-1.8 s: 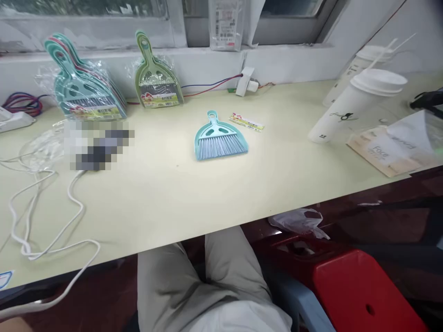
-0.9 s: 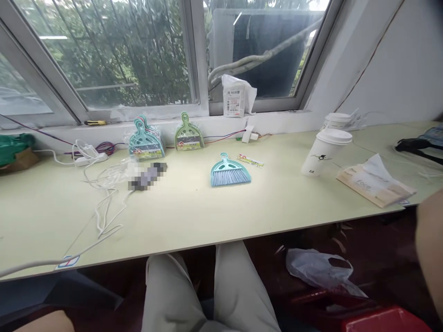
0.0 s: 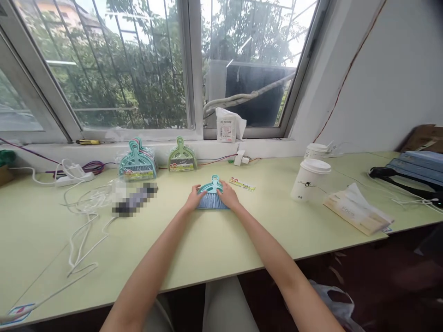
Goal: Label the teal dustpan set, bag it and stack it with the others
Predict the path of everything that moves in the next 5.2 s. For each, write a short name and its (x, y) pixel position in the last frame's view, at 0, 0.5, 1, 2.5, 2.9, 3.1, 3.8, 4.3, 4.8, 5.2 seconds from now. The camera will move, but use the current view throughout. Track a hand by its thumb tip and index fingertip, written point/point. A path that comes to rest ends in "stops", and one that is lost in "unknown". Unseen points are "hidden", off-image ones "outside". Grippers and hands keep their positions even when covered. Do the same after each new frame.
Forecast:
teal dustpan: (213, 196) (211, 197) (204, 191) (206, 205) (228, 210) (230, 207) (228, 206) (226, 201) (196, 190) (189, 186)
teal hand brush with blue bristles: (213, 194) (210, 194) (232, 183) (237, 201) (228, 208) (228, 202) (226, 203) (222, 198) (194, 188) (187, 185)
colorful label card: (242, 184) (242, 184) (242, 184) (242, 184) (242, 184) (242, 184) (242, 184) (242, 184) (240, 188) (233, 193)
left hand: (207, 191)/(201, 186) (206, 191)/(208, 188) (191, 183)/(195, 183) (188, 197)/(188, 201) (211, 200)/(211, 206) (210, 203)/(213, 198) (208, 203)/(213, 207) (208, 195)/(206, 185) (193, 194)/(188, 189) (186, 192)/(180, 187)
right hand: (219, 190)/(218, 182) (216, 189)/(218, 189) (233, 176)/(229, 181) (233, 195)/(237, 193) (220, 200)/(221, 198) (218, 200)/(220, 198) (216, 202)/(217, 201) (216, 192)/(219, 191) (240, 190)/(239, 186) (222, 196)/(223, 197)

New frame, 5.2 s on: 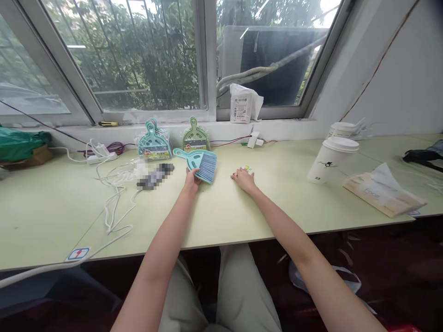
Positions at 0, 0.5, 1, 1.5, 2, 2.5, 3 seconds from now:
teal dustpan: (201, 164) (217, 170) (214, 168) (216, 168) stops
teal hand brush with blue bristles: (200, 163) (215, 167) (211, 166) (214, 165) stops
colorful label card: (246, 171) (234, 166) (219, 171) (220, 173) (222, 171) stops
left hand: (199, 170)/(194, 165) (215, 171)/(210, 166) (216, 176)/(209, 166) (216, 175)/(211, 166) (212, 172)/(214, 169) (213, 176)/(214, 168) (215, 176)/(215, 167)
right hand: (233, 175)/(234, 176) (230, 162)/(230, 157) (223, 168)/(230, 155) (220, 175)/(225, 169) (224, 172)/(227, 167) (227, 170)/(226, 168) (229, 169)/(226, 168)

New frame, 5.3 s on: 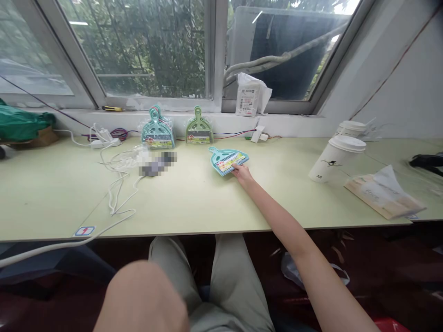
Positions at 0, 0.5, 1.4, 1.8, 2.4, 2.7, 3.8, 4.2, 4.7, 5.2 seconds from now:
clear plastic bag: (132, 160) (160, 157) (189, 154) (191, 159) (187, 158) (185, 160) (194, 150) (198, 147) (202, 156) (200, 150)

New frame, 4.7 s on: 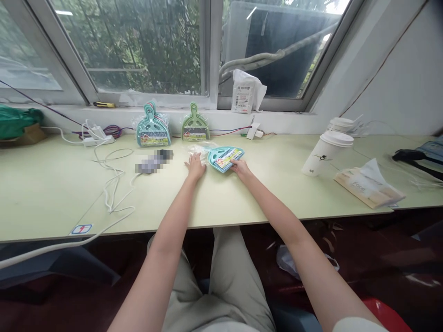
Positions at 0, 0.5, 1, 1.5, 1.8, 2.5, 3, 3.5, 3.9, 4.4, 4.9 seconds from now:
teal dustpan: (224, 158) (223, 156) (225, 150) (221, 154) (224, 152) (227, 148) (228, 142) (227, 145) (221, 150) (224, 148) (225, 144)
teal hand brush with blue bristles: (221, 156) (220, 154) (223, 148) (219, 151) (222, 150) (225, 146) (226, 139) (224, 143) (218, 148) (221, 146) (223, 142)
colorful label card: (229, 158) (228, 157) (228, 153) (226, 156) (229, 153) (231, 151) (232, 147) (231, 149) (228, 154) (229, 153) (230, 149)
clear plastic bag: (199, 152) (195, 146) (202, 142) (204, 142) (205, 146) (206, 144) (208, 138) (206, 142) (205, 145) (224, 153) (223, 148)
left hand: (204, 164)/(201, 152) (196, 151)/(186, 146) (213, 154)/(214, 154) (209, 153)/(214, 152) (211, 154)/(219, 154) (220, 154)/(224, 153) (220, 149)/(222, 147) (211, 148)/(212, 143) (204, 145)/(208, 142) (220, 153)/(217, 148) (226, 156)/(222, 151)
right hand: (230, 160)/(231, 156) (229, 159)/(229, 156) (229, 156)/(232, 154) (227, 158)/(228, 156) (231, 156)/(231, 155) (231, 154)/(234, 151) stops

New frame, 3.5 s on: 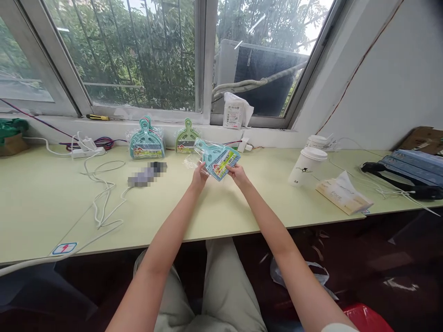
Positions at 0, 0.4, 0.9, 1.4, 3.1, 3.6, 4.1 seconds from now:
teal dustpan: (220, 160) (214, 164) (217, 162) (218, 159) (215, 169) (215, 160) (194, 146)
teal hand brush with blue bristles: (217, 158) (212, 162) (215, 160) (216, 157) (213, 165) (215, 157) (194, 144)
colorful label card: (224, 163) (221, 168) (222, 166) (223, 163) (215, 175) (214, 166) (194, 153)
clear plastic bag: (201, 157) (200, 159) (217, 166) (217, 162) (213, 171) (215, 160) (194, 147)
left hand: (205, 162)/(206, 158) (199, 159)/(202, 156) (213, 167)/(211, 161) (219, 169)/(215, 164) (211, 177)/(210, 171) (206, 168)/(207, 166) (190, 155)/(178, 146)
right hand: (225, 166)/(226, 163) (224, 168)/(224, 165) (222, 167)/(225, 164) (223, 166)/(226, 163) (226, 172)/(230, 164) (223, 165)/(230, 162) (204, 153)/(208, 150)

